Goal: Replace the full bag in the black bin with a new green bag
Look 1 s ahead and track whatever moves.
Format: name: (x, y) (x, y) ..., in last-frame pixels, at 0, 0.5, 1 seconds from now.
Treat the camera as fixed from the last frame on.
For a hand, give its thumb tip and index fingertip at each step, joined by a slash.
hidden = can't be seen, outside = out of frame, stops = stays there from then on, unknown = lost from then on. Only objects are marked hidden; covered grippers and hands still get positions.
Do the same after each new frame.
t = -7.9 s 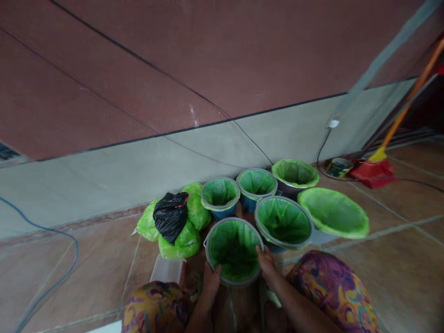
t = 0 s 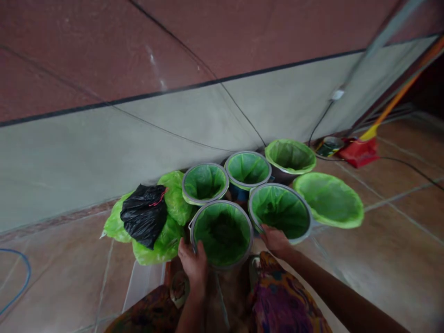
left hand: (199, 242)/(185, 238) (240, 230)/(234, 218) (267, 236)/(268, 233)
right hand: (263, 233)/(261, 226) (280, 232)/(277, 221) (335, 213)/(328, 214)

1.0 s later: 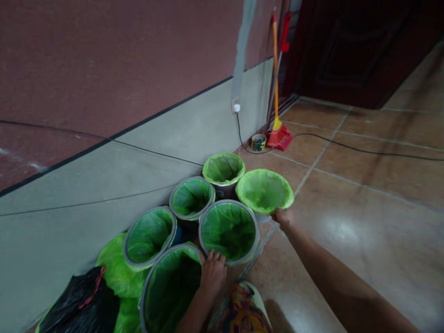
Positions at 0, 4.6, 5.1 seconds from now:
blue bin with grey rim and green liner: (175, 291) outside outside
right hand: (275, 207)/(272, 209) (209, 315)/(211, 332) (215, 315)/(217, 318)

